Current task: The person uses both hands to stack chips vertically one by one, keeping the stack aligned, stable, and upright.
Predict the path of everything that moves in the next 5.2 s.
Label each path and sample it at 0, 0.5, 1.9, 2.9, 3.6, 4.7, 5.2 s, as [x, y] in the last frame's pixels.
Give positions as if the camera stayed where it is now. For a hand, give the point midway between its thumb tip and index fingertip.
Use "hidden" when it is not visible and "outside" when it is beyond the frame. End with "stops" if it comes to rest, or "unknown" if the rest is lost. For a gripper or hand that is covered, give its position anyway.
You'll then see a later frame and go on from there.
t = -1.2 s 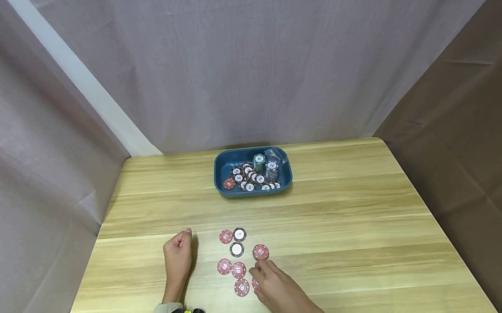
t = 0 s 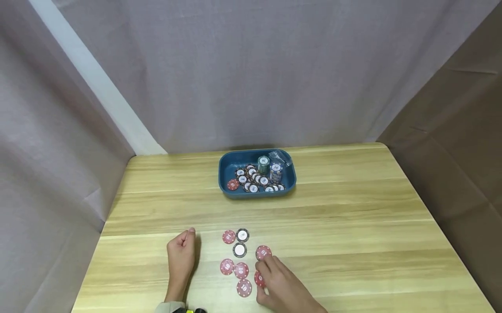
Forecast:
red poker chip: [260, 278] [266, 255] [262, 254] [263, 252] [263, 252] hidden hidden
red poker chip: [244, 288] [244, 288] [244, 288] [244, 288] [241, 289] [259, 256] [261, 253]
right hand: [268, 275] [272, 254] [265, 252] [250, 285] [252, 287] [268, 255] [269, 253]

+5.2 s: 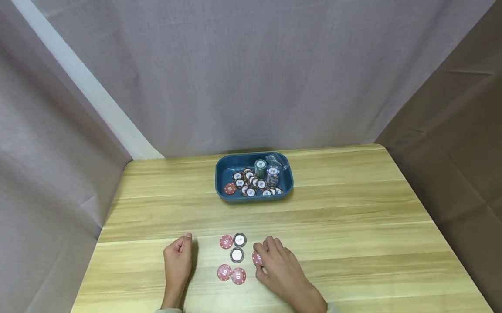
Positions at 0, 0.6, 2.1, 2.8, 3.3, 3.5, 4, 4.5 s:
red poker chip: [238, 276] [238, 276] hidden hidden [258, 258] stops
right hand: [266, 257] [263, 256] [248, 277] [256, 267] [262, 257] [263, 257] [265, 259] [265, 255]

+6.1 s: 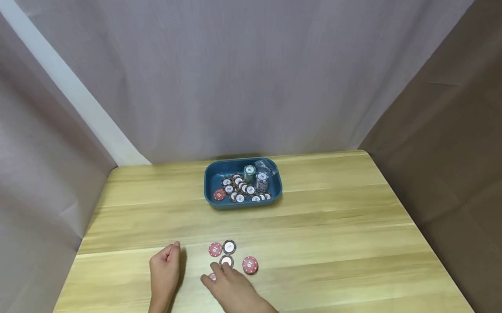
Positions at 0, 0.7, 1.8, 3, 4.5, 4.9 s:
red poker chip: [213, 277] hidden [236, 266] [248, 266] hidden hidden
right hand: [220, 283] [219, 283] [246, 263] [257, 264] [232, 261] [233, 261]

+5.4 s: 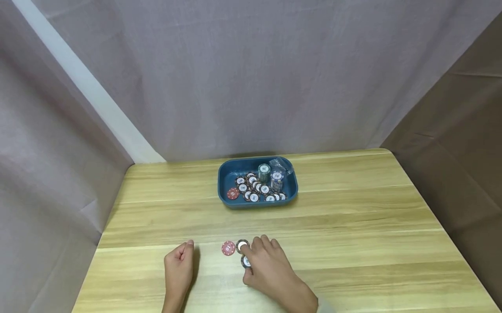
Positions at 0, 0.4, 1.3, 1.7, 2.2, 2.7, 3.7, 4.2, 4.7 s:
black and white poker chip: [247, 261] [262, 265] [262, 267] [263, 266] hidden hidden hidden hidden hidden
black and white poker chip: [242, 246] [242, 246] [242, 246] [242, 246] [242, 246] hidden hidden hidden [255, 253]
right hand: [259, 261] [275, 264] [270, 265] [268, 265] [255, 255] [248, 246] [248, 248] [251, 242] [268, 254]

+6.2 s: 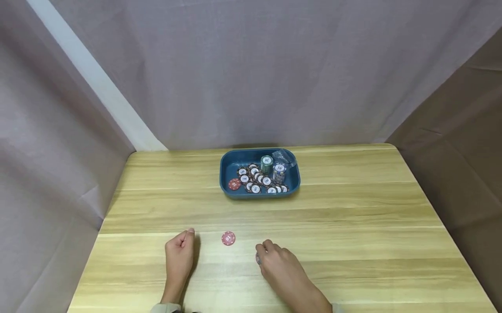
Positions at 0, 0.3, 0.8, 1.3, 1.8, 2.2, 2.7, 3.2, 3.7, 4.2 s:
red poker chip: [228, 238] [228, 238] [228, 238] hidden hidden hidden hidden hidden [260, 258] [261, 259]
right hand: [269, 253] [263, 251] [238, 243] [234, 242] [233, 250] [239, 249] [265, 250] [271, 254] stops

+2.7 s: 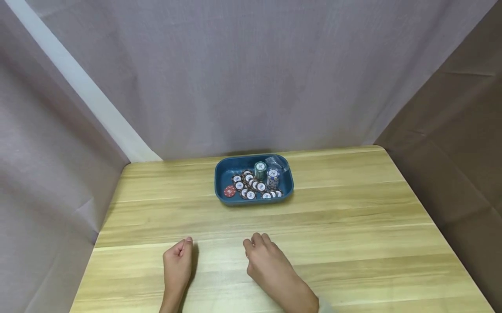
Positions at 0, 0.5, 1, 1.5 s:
right hand: [261, 254] [267, 258] stops

